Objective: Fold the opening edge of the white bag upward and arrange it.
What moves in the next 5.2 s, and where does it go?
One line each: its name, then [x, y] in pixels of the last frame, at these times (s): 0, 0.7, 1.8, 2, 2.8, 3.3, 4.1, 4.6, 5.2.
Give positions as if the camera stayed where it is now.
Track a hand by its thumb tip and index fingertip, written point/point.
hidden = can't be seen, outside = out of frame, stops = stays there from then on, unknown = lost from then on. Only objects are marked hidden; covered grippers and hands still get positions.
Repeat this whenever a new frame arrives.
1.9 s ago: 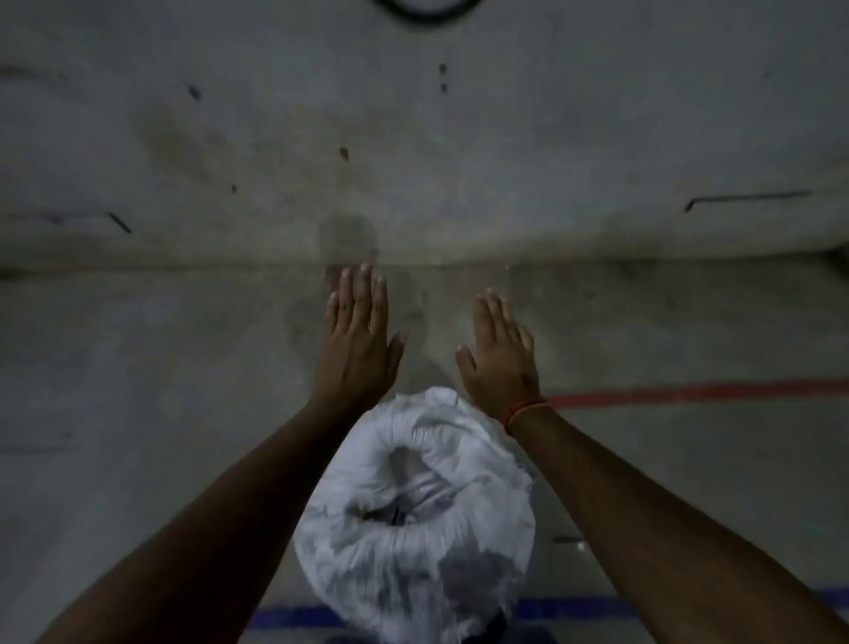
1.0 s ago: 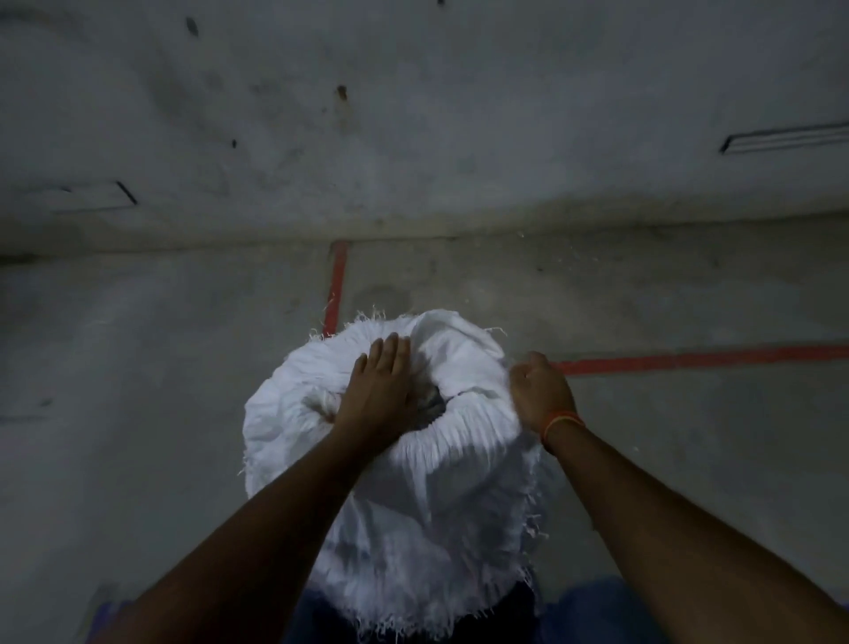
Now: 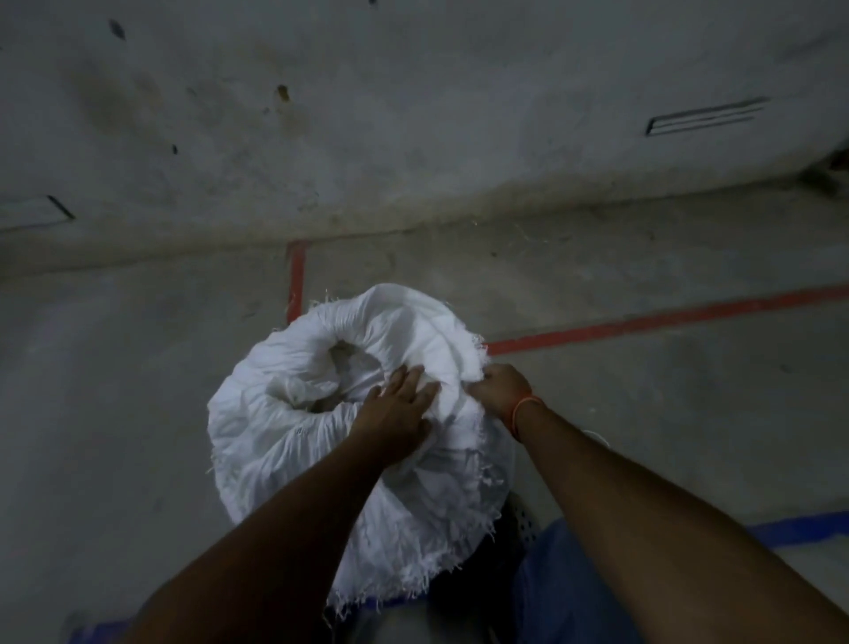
white woven sack: [361, 445] [357, 518] outside outside outside outside hidden [209, 564] [280, 448]
left hand: [429, 421]/[435, 379] [541, 365]/[496, 334] [480, 282]/[482, 268] [433, 220]/[420, 263] [523, 360]/[473, 207] [459, 219]/[434, 228] [384, 289]/[369, 269] [406, 195]/[375, 220] [385, 286]/[379, 201]
right hand: [467, 387]/[474, 391] [575, 287]/[566, 290] [520, 231]/[504, 230] [527, 247]/[528, 207] [547, 202]/[525, 209] [551, 237]/[528, 229] [526, 323]/[483, 247] [445, 204]/[440, 178] [481, 281]/[473, 245]

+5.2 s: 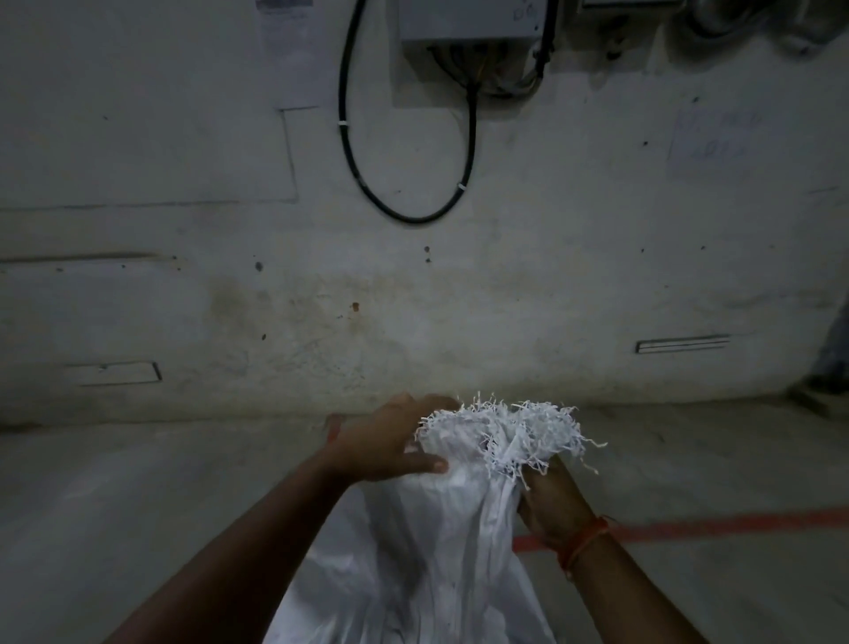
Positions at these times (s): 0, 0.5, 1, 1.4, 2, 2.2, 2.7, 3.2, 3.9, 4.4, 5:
white woven sack: [424, 538] [429, 542] [421, 551] [407, 561] [418, 554] [417, 557] [408, 564] [417, 560] [397, 566] [399, 567] [402, 585]
left hand: [449, 462]/[446, 406] [443, 449]/[436, 426] [453, 431]/[455, 418] [408, 464]/[392, 449] [428, 431]/[435, 420] [442, 457]/[435, 420] [398, 481]/[385, 444] [425, 451]/[416, 446] [401, 447]/[390, 446] [357, 402]/[357, 398] [354, 447]/[354, 447]
right hand: [511, 465]/[505, 440] [513, 442]/[489, 444] [443, 453]/[448, 416] [481, 460]/[475, 446] [421, 466]/[424, 438] [444, 452]/[437, 446] [463, 471]/[455, 460] [422, 469]/[418, 448] [457, 467]/[446, 459] [444, 464]/[442, 458] [451, 482]/[443, 479]

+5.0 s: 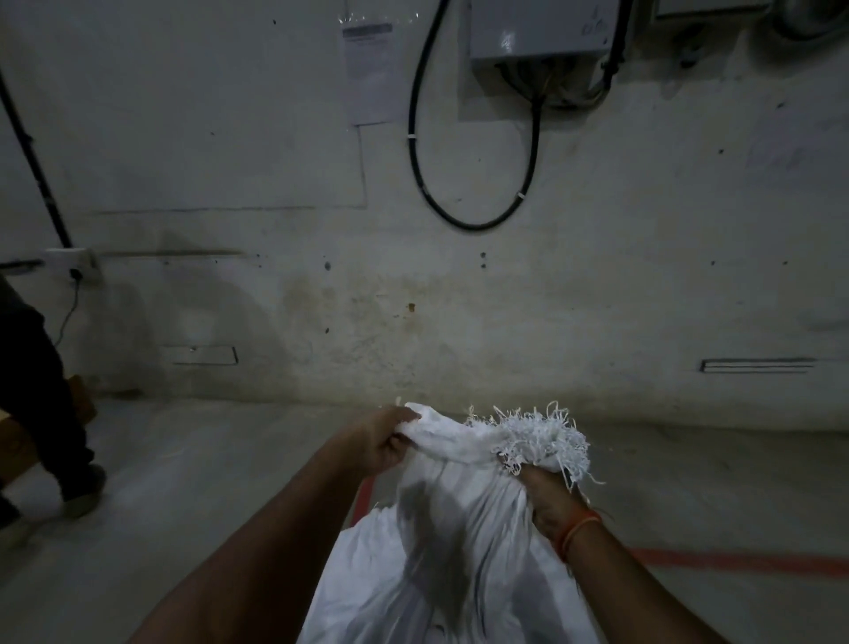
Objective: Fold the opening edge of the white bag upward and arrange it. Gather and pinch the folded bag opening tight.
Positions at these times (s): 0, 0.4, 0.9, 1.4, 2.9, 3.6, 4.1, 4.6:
white woven sack: [451, 544] [445, 545] [450, 545] [447, 550] [462, 498] [456, 492] [454, 497] [457, 525]
left hand: [414, 423]/[415, 422] [390, 389]/[383, 391] [338, 402]/[340, 380] [376, 396]/[390, 391] [430, 385]/[434, 389] [489, 459]/[481, 422] [476, 428]/[475, 428] [483, 430]/[475, 429]
right hand: [499, 463]/[493, 458] [526, 474]/[511, 483] [539, 471]/[529, 479] [512, 476]/[511, 475] [454, 425]/[457, 407] [453, 410]/[448, 403] [443, 486]/[480, 432] [452, 484]/[450, 473]

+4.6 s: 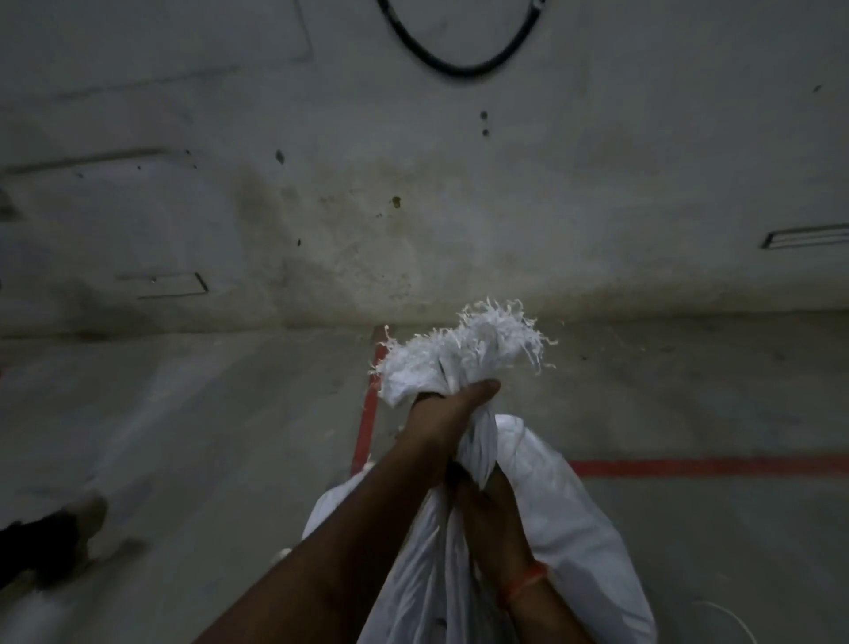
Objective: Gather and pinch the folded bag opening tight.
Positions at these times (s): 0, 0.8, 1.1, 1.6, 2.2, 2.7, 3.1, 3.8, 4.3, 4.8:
white woven sack: [464, 531] [463, 552] [469, 555] [479, 565] [475, 565] [472, 550] [467, 571] [470, 554] [466, 557] [464, 547]
left hand: [496, 385]/[484, 383] [466, 400]/[478, 403] [488, 512]/[468, 447] [493, 490]/[484, 464] [485, 455]/[466, 450] [486, 458]/[481, 455] [491, 545]/[455, 463] [457, 474]/[457, 465] [457, 471]/[452, 472] [478, 470]/[433, 452]
right hand: [454, 464]/[450, 444] [445, 434]/[435, 424] [444, 424]/[440, 418] [436, 439]/[440, 424] [427, 520]/[444, 471] [461, 465]/[461, 474] [443, 474]/[448, 472] [469, 476]/[464, 466] [467, 484]/[460, 460] [486, 464]/[480, 484]

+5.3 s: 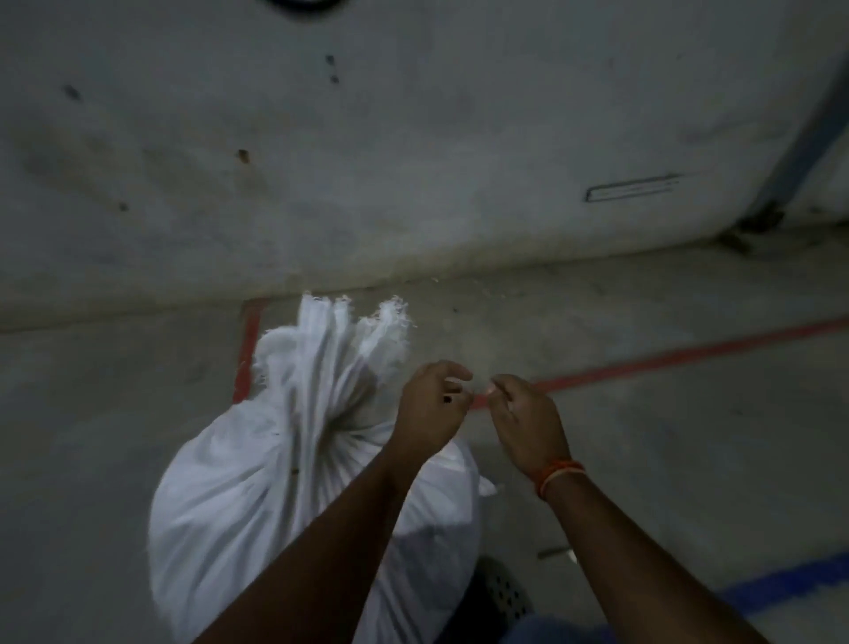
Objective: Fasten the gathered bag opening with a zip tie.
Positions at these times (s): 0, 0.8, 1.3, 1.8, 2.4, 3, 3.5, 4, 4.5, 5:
white woven sack: [312, 505] [312, 505] [312, 505] [312, 505] [312, 505] [312, 505] [327, 467] [317, 470] [334, 473] [331, 478]
white zip tie: [562, 493] [586, 494] [598, 503] [577, 447] [452, 343] [398, 368] [376, 369] [381, 431] [333, 433] [318, 425]
left hand: [468, 394]/[472, 382] [558, 528]/[552, 504] [557, 536]/[552, 525] [557, 463]/[561, 486] [460, 406]/[468, 418] [353, 392]/[354, 399] [343, 413]/[286, 399] [308, 395]/[297, 391] [308, 400]/[300, 383] [310, 424]/[297, 416]
right hand: [493, 390]/[489, 388] [563, 536]/[570, 523] [562, 526]/[566, 542] [562, 503]/[564, 498] [461, 385]/[465, 392] [399, 389]/[392, 403] [379, 388]/[374, 399] [402, 395]/[403, 398] [322, 416]/[318, 427] [316, 433]/[312, 427]

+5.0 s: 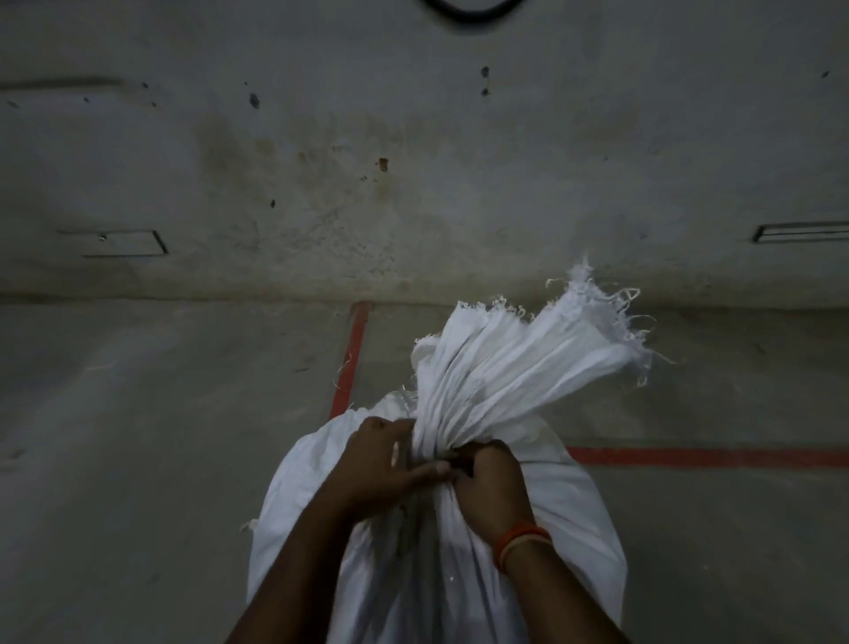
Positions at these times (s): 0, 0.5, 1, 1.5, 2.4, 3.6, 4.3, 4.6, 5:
white woven sack: [435, 511] [436, 524] [433, 554] stops
white zip tie: [451, 459] [439, 469] [465, 533] [449, 523] [453, 520] [434, 515] [413, 486] stops
left hand: [451, 460]/[433, 445] [386, 486]/[396, 490] [416, 558]/[424, 576] [377, 482]/[405, 496] [389, 481]/[408, 494] [454, 545]/[412, 527] [386, 482]/[385, 490] [390, 482]/[390, 489] [398, 479]/[394, 486]
right hand: [450, 469]/[443, 459] [448, 469]/[460, 489] [493, 585]/[476, 558] [466, 570]/[463, 554] [458, 557]/[450, 539] [464, 528]/[446, 520] [461, 543]/[435, 541] [439, 556]/[387, 515] [421, 513]/[429, 524]

